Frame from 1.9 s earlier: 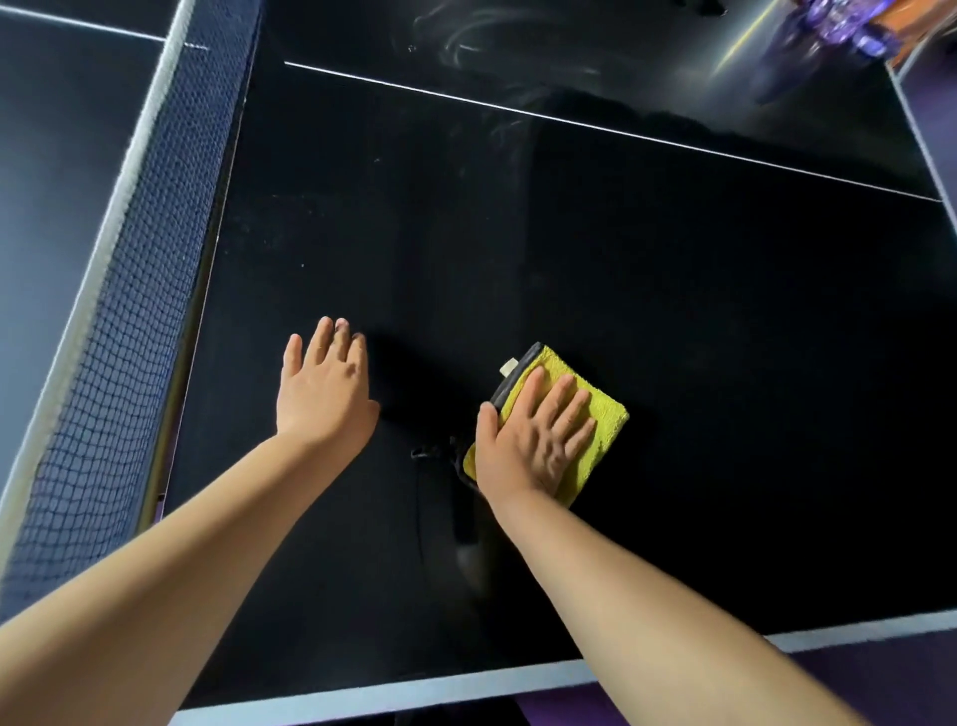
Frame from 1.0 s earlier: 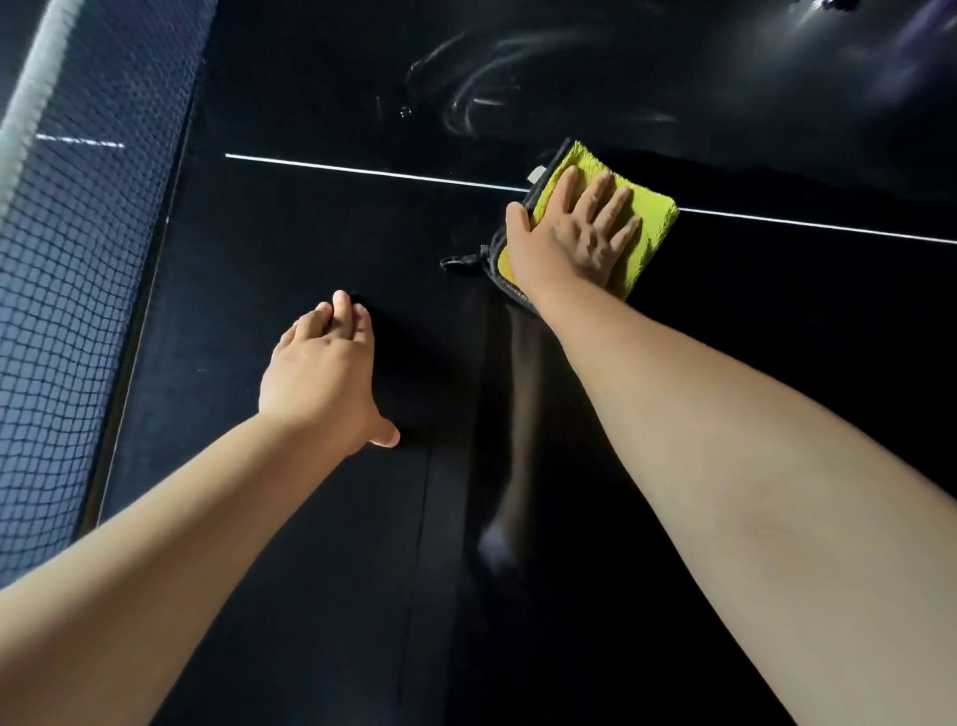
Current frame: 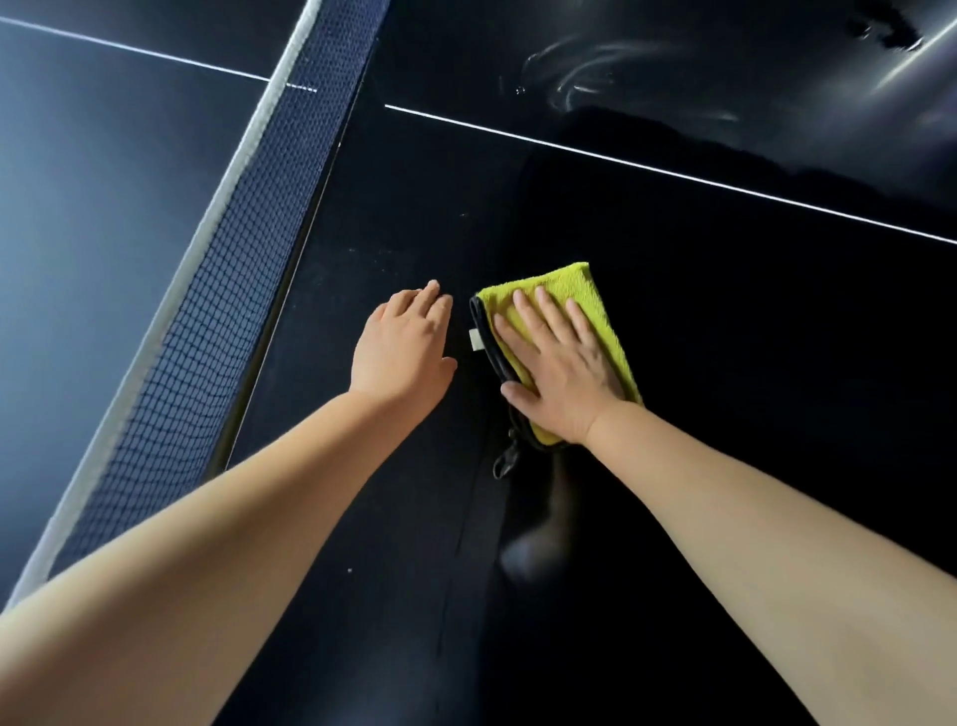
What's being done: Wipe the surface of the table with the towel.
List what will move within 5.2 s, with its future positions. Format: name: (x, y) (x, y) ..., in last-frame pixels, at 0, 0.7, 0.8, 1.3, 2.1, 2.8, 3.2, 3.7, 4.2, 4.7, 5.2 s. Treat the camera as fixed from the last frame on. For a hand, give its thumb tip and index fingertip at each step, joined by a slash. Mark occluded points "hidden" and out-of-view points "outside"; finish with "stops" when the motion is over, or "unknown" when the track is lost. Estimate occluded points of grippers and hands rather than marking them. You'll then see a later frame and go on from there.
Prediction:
yellow towel with dark trim: (553, 353) (482, 715) outside (455, 578) (548, 207) (488, 178) (448, 342) (394, 608) (354, 702) (386, 420) (443, 195)
left hand: (456, 351)/(447, 281) (306, 583)/(287, 487) (290, 614)/(273, 518) (263, 553)/(261, 491) (364, 359)/(372, 227) (366, 355)/(366, 218) (318, 367)/(316, 303) (134, 503)/(136, 504) outside (119, 381)/(101, 328) (220, 198)/(202, 151)
right hand: (501, 378)/(502, 309) outside/(436, 632) outside/(432, 653) (385, 541)/(467, 502) (498, 175)/(561, 159) (446, 195)/(442, 138) (399, 372)/(390, 301) (333, 643)/(338, 545) (266, 719)/(329, 622) (316, 399)/(379, 349) (381, 177)/(437, 141)

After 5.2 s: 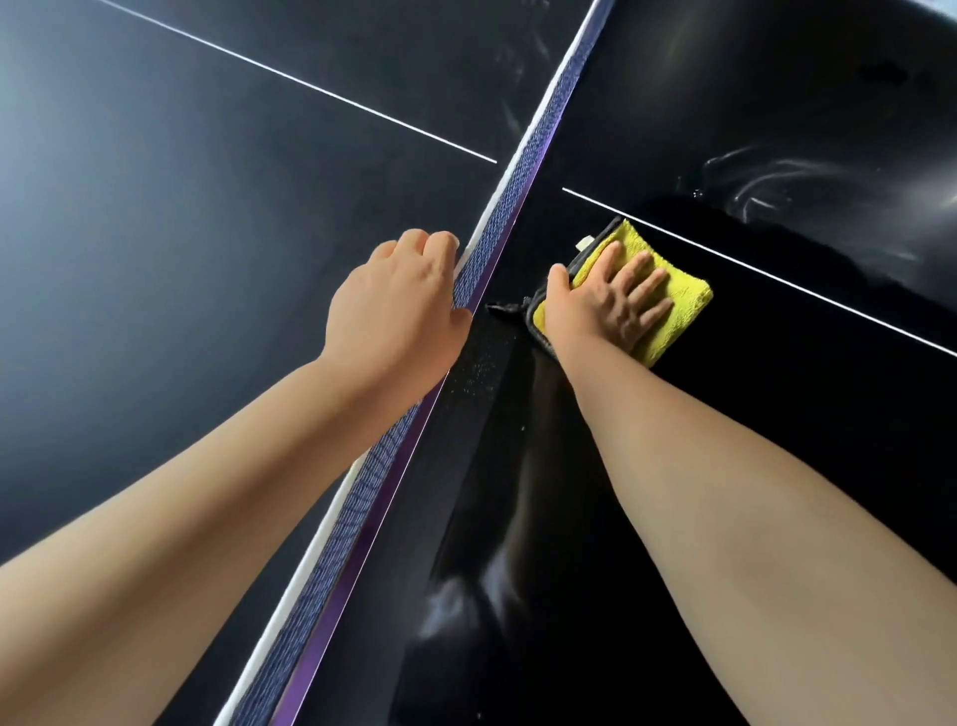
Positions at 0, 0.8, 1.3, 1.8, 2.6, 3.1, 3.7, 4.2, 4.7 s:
yellow towel with dark trim: (621, 298) (556, 367) (464, 691) outside (484, 511) (571, 297) (580, 219) (523, 376) (421, 680)
left hand: (454, 298)/(445, 247) (405, 374)/(395, 317) (212, 679)/(195, 588) outside (309, 574)/(275, 500) (387, 399)/(376, 335) (411, 355)/(401, 334) (325, 385)/(337, 380) (78, 686)/(160, 597)
right hand: (562, 270)/(625, 243) (509, 382)/(501, 315) (397, 718)/(414, 609) outside (429, 483)/(493, 445) (525, 277)/(575, 249) (536, 225)/(538, 176) (482, 398)/(461, 333) outside/(343, 634)

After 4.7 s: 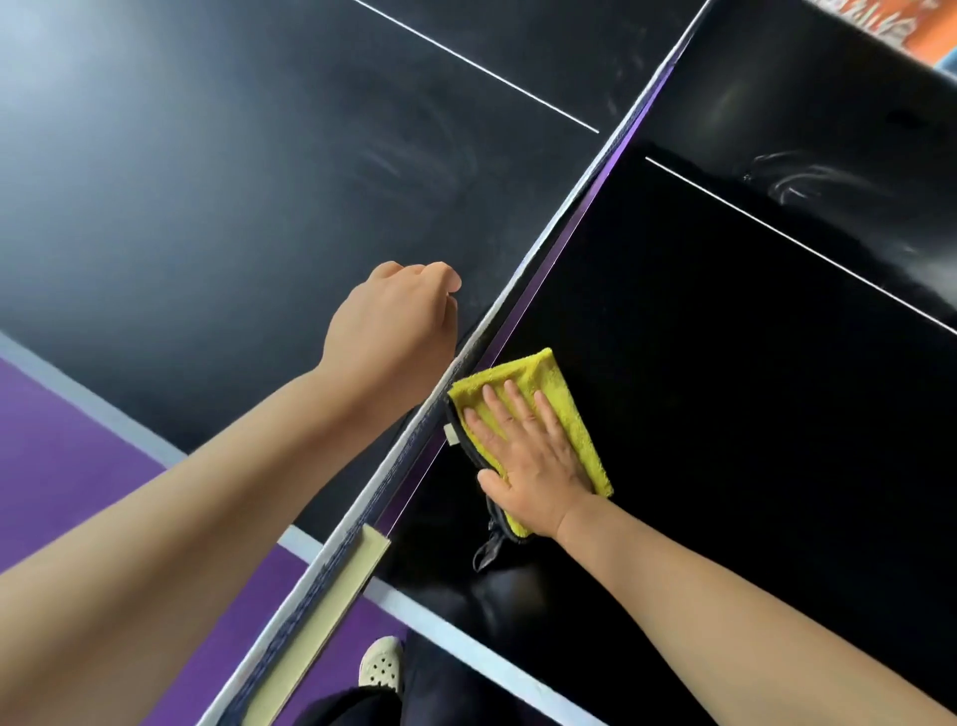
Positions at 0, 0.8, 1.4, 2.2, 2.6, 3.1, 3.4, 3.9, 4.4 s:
yellow towel with dark trim: (528, 443) (495, 675) (510, 657) (533, 588) (520, 610) (530, 622) (539, 627) (525, 613) (520, 612)
left hand: (435, 280)/(450, 273) (443, 594)/(466, 552) (498, 593)/(488, 543) (465, 665)/(487, 646) (523, 692)/(510, 646) (545, 561)/(535, 485) (565, 557)/(555, 533) (544, 541)/(517, 527) (520, 519)/(505, 502)
right hand: (484, 471)/(473, 411) outside/(424, 637) (574, 672)/(583, 671) (622, 613)/(622, 611) (602, 553)/(594, 522) (586, 548)/(596, 547) (603, 558)/(602, 516) (554, 540)/(585, 561) (546, 586)/(566, 536)

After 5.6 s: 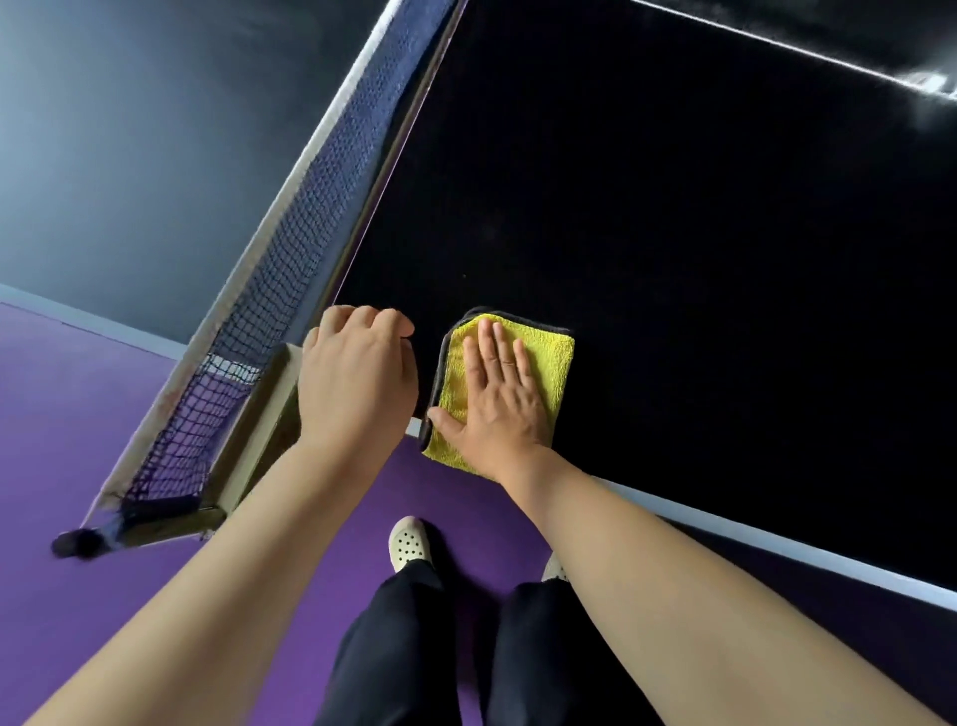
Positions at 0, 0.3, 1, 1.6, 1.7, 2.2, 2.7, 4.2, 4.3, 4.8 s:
yellow towel with dark trim: (498, 394) (650, 433) (768, 450) (428, 310) (395, 292) (495, 288) (761, 313) (458, 121) (476, 128) (701, 191)
left hand: (395, 338)/(400, 327) (538, 393)/(536, 380) (560, 418)/(560, 406) (342, 326)/(351, 316) (330, 323)/(346, 317) (415, 321)/(409, 299) (654, 323)/(648, 289) (410, 192)/(406, 142) (422, 184)/(420, 134) (608, 213)/(614, 169)
right hand: (432, 402)/(475, 327) (588, 437)/(624, 370) (700, 446)/(748, 388) (356, 327)/(386, 259) (323, 310)/(351, 244) (439, 308)/(452, 237) (699, 319)/(732, 257) (407, 128)/(421, 75) (426, 135)/(440, 82) (649, 194)/(681, 141)

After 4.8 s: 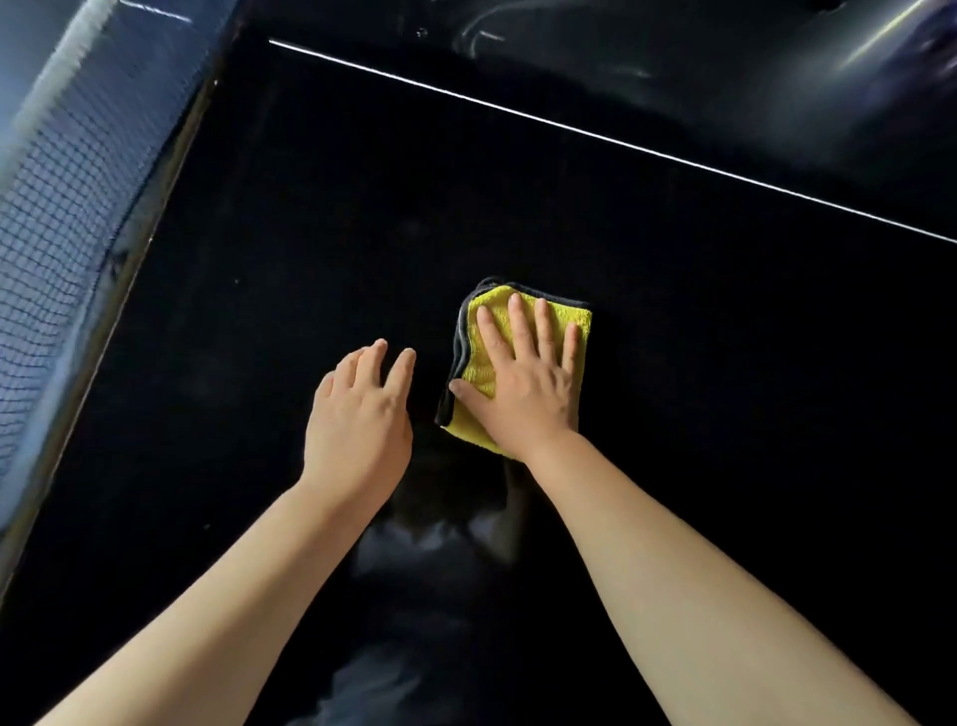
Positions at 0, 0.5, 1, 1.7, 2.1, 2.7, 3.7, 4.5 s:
yellow towel with dark trim: (516, 368) (675, 404) (424, 278) (303, 221) (545, 258) (667, 292) (285, 96) (653, 178)
left hand: (393, 420)/(398, 356) (485, 413)/(494, 356) (289, 360)/(274, 301) (239, 298)/(205, 238) (444, 308)/(433, 253) (478, 291)/(476, 247) (242, 189)/(209, 125) (598, 215)/(626, 183)
right hand: (453, 376)/(487, 301) (616, 387)/(665, 334) (355, 275)/(403, 208) (228, 228)/(254, 156) (492, 246)/(529, 192) (618, 265)/(665, 222) (215, 95)/(236, 34) (608, 159)/(637, 115)

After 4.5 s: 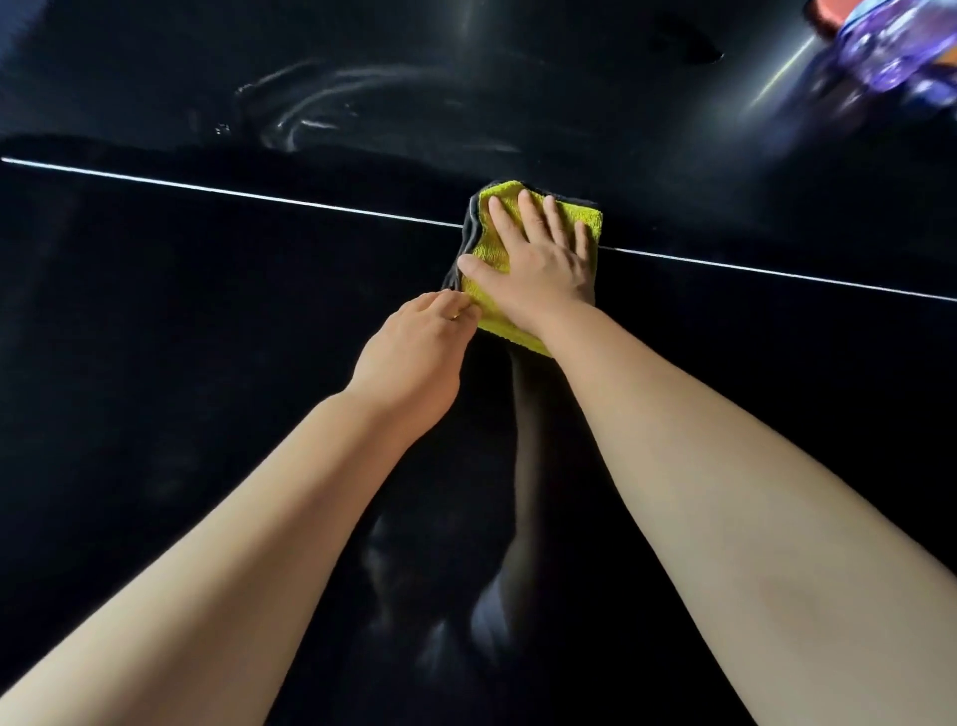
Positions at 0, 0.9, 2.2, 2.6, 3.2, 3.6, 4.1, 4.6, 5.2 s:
yellow towel with dark trim: (528, 268) (733, 402) (648, 609) (915, 515) (951, 625) (705, 690) outside outside outside
left hand: (446, 335)/(481, 287) (682, 463)/(697, 433) outside (907, 626)/(934, 572) outside/(945, 692) outside outside outside outside
right hand: (464, 254)/(496, 196) (667, 380)/(709, 320) (585, 661)/(582, 540) (860, 528)/(866, 442) (864, 620)/(900, 530) outside/(644, 599) outside outside outside

